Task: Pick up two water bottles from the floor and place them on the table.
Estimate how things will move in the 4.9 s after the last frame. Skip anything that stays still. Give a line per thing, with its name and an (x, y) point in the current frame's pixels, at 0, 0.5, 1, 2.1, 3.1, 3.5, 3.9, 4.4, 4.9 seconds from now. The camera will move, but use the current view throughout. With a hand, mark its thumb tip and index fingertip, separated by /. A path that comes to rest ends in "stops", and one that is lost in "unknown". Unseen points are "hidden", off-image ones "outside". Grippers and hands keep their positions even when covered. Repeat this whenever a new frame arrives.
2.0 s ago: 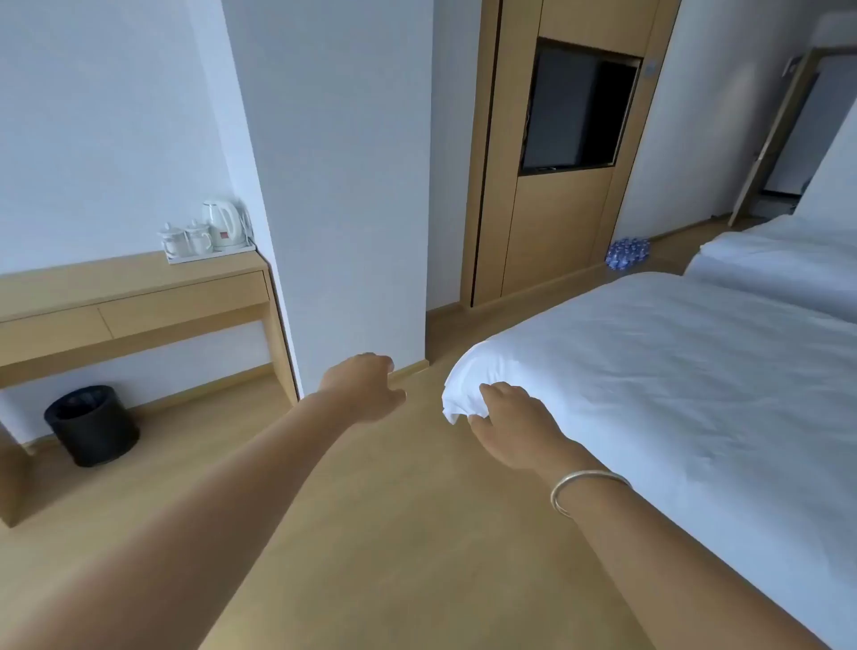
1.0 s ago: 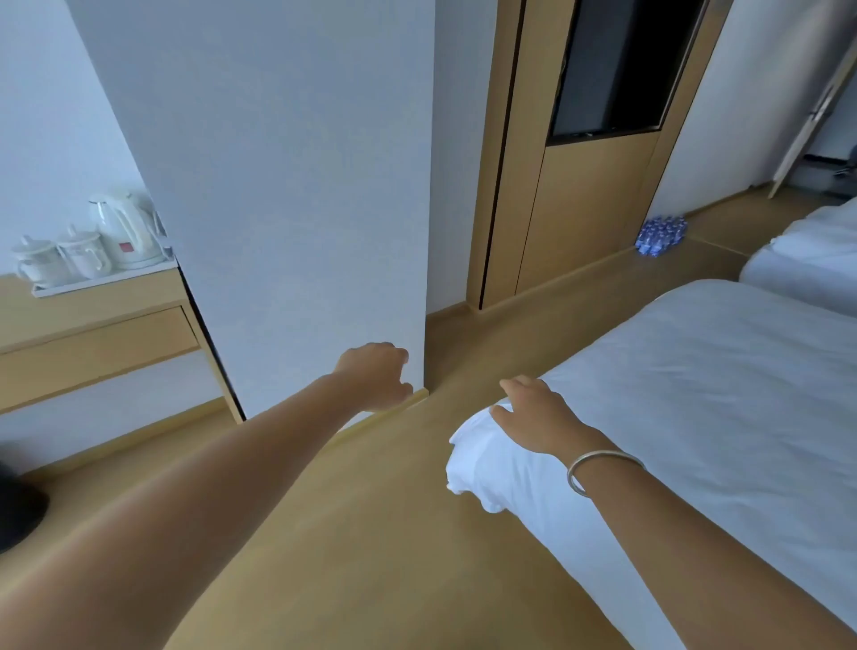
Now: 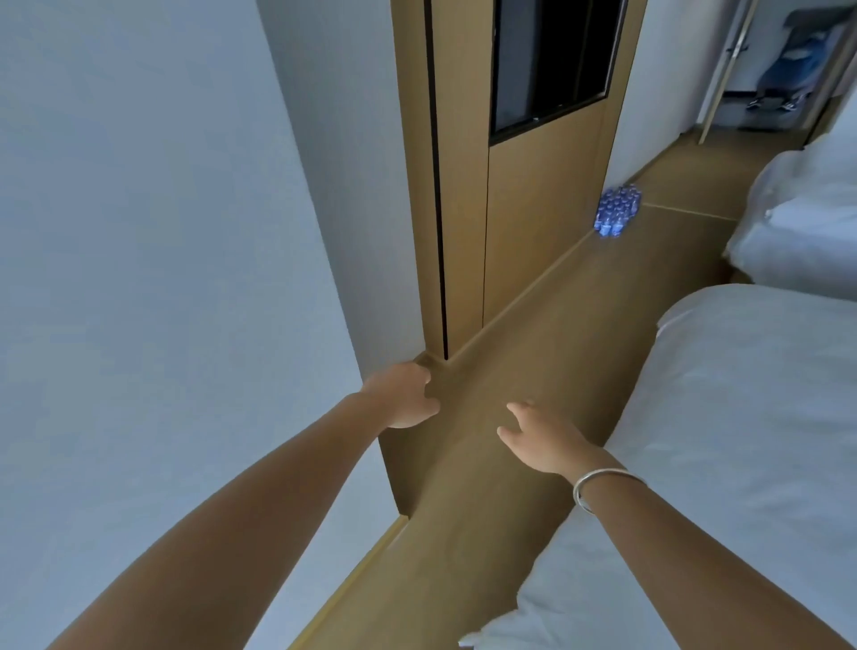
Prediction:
left hand: (437, 394)/(429, 379) (505, 280)/(501, 271) (537, 233)/(535, 229) (652, 167)/(647, 164) (688, 129)/(680, 128) (673, 130)/(666, 133) (655, 130)/(650, 131) (638, 158)/(631, 162) (621, 207)/(606, 210)
right hand: (501, 421)/(511, 406) (541, 308)/(552, 305) (567, 251)/(577, 251) (671, 176)/(675, 175) (708, 132)/(707, 133) (691, 130)/(690, 132) (671, 130)/(670, 133) (660, 148)/(657, 153) (634, 201)/(634, 204)

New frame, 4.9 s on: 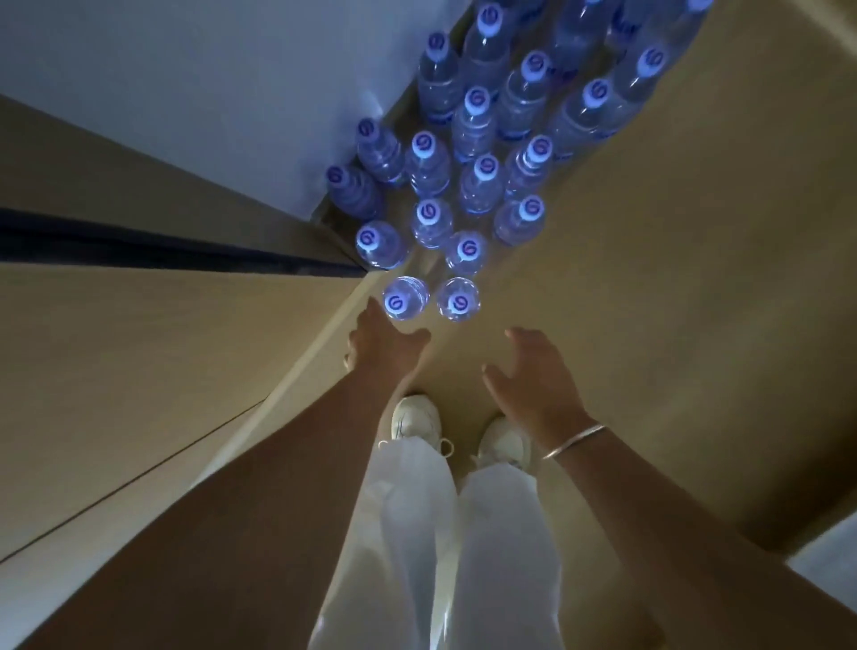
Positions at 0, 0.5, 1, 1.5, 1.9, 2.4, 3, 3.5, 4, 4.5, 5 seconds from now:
clear water bottle with blue cap: (403, 299) (407, 297) (393, 374) hidden hidden hidden hidden hidden hidden outside outside
clear water bottle with blue cap: (458, 299) (453, 300) (458, 370) hidden hidden hidden hidden hidden hidden hidden hidden
left hand: (429, 330)/(372, 297) (425, 309)/(398, 286) (424, 401)/(389, 369) unknown
right hand: (488, 361)/(509, 327) (437, 323)/(453, 277) (442, 393)/(458, 341) unknown

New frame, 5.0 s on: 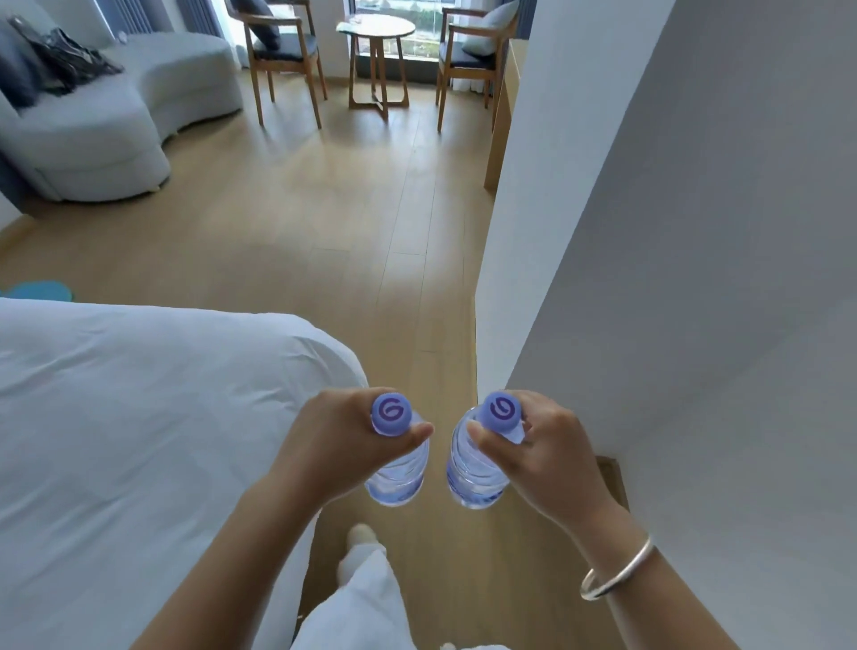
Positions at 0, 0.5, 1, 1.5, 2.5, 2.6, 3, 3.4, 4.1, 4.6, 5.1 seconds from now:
clear water bottle with blue cap: (396, 453) (378, 212) (381, 141) (418, 68) (502, 33) (517, 32) (573, 34) (606, 45) (614, 58) (614, 58) hidden
clear water bottle with blue cap: (483, 452) (424, 228) (417, 154) (447, 84) (517, 44) (533, 41) (589, 45) (622, 55) (625, 59) (625, 59) hidden
left hand: (427, 424)/(391, 422) (398, 191)/(382, 203) (394, 117)/(379, 135) (429, 45)/(421, 66) (514, 20)/(505, 26) (530, 20)/(520, 25) (584, 26)/(577, 25) (619, 41)/(613, 34) (598, 62)/(596, 69) (547, 58)/(553, 70) (448, 73)/(457, 86)
right hand: (473, 418)/(481, 422) (418, 191)/(427, 206) (412, 119)/(419, 137) (443, 59)/(447, 69) (521, 23)/(523, 34) (537, 18)/(539, 34) (595, 28)/(596, 34) (632, 41)/(628, 43) (620, 41)/(630, 45) (550, 52)/(557, 58) (426, 77)/(426, 88)

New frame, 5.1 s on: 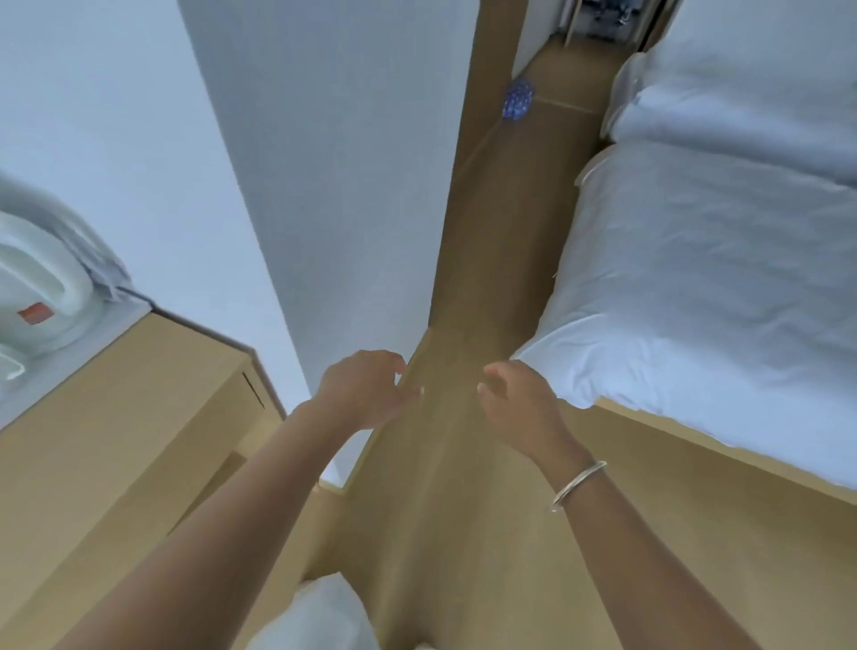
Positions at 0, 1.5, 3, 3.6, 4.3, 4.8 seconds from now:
left hand: (423, 380)/(407, 368) (570, 117)/(561, 119) (581, 42)/(576, 46) (573, 29)/(570, 32) (570, 15)/(567, 18) (573, 10)/(572, 10)
right hand: (482, 378)/(483, 363) (606, 131)/(605, 131) (603, 47)/(603, 49) (596, 32)/(595, 33) (590, 19)/(590, 21) (592, 11)/(590, 13)

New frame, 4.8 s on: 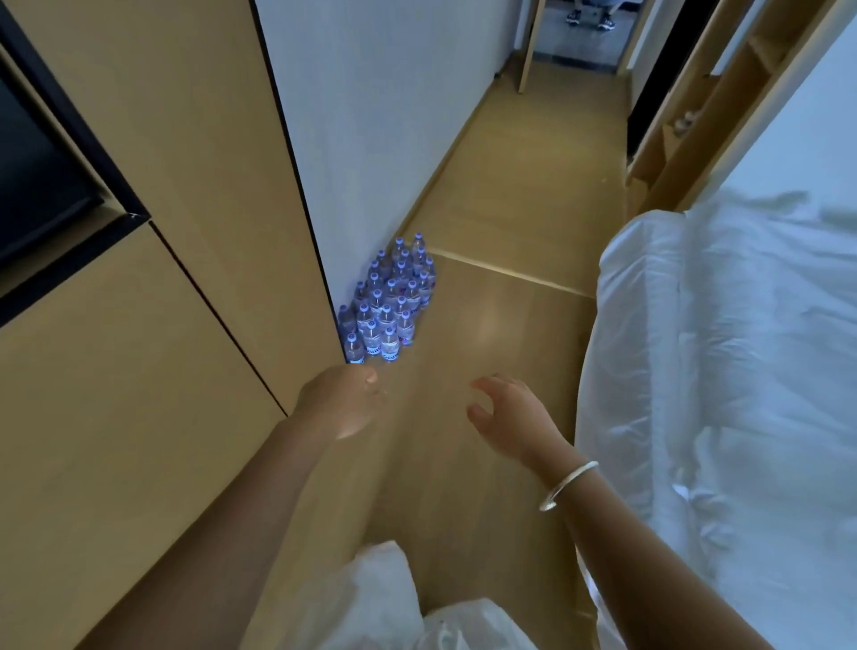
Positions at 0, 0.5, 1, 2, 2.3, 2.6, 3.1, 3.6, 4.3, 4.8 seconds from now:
clear water bottle with blue cap: (390, 343) (390, 343) (390, 343) (390, 344) (390, 339) (390, 309) (383, 237) (341, 307) outside outside
clear water bottle with blue cap: (406, 328) (406, 328) (406, 328) (404, 327) (404, 325) (407, 294) (398, 224) (339, 266) outside outside
left hand: (375, 389)/(365, 401) (392, 275)/(387, 281) (392, 280)/(375, 290) (401, 332)/(384, 340) (397, 329)/(384, 333) (400, 296)/(387, 303) (399, 217)/(378, 224) (357, 270)/(320, 302) outside unknown
right hand: (469, 401)/(469, 379) (441, 269)/(441, 264) (427, 263)/(428, 272) (401, 328)/(401, 319) (404, 325)/(402, 317) (403, 289)/(403, 288) (393, 215)/(386, 219) (342, 258)/(311, 271) outside unknown

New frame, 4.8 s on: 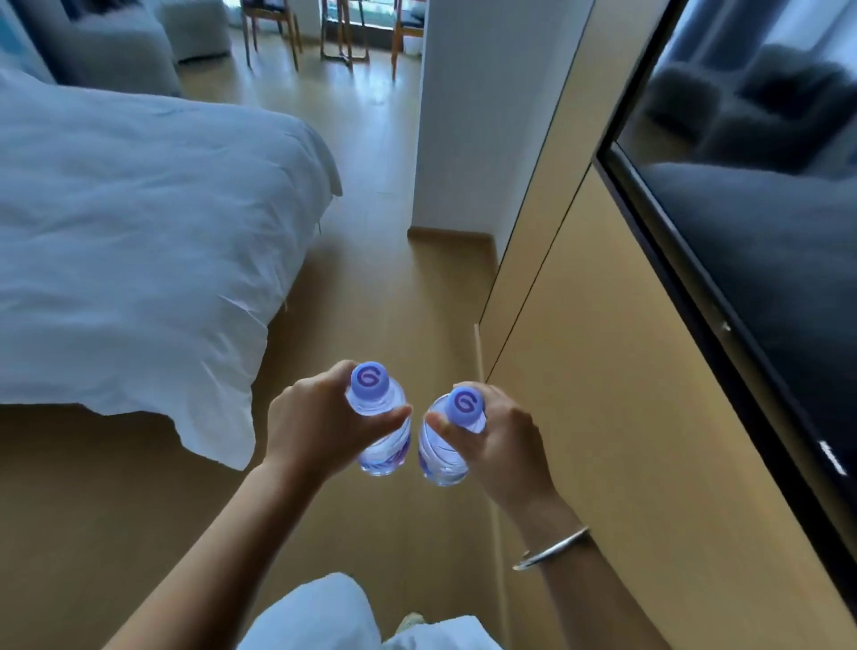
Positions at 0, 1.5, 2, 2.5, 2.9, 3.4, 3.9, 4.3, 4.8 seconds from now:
clear water bottle with blue cap: (379, 420) (343, 71) (351, 40) (342, 3) (352, 0) outside outside outside outside
clear water bottle with blue cap: (451, 436) (370, 77) (374, 53) (362, 20) (368, 13) outside outside outside outside
left hand: (407, 409)/(371, 382) (357, 88)/(343, 89) (361, 50)/(350, 67) (353, 14)/(346, 24) (362, 10)/(353, 19) outside outside outside outside
right hand: (431, 412)/(445, 404) (364, 74)/(374, 92) (370, 50)/(377, 66) (360, 24)/(366, 27) (366, 14)/(372, 23) outside/(385, 6) outside outside outside

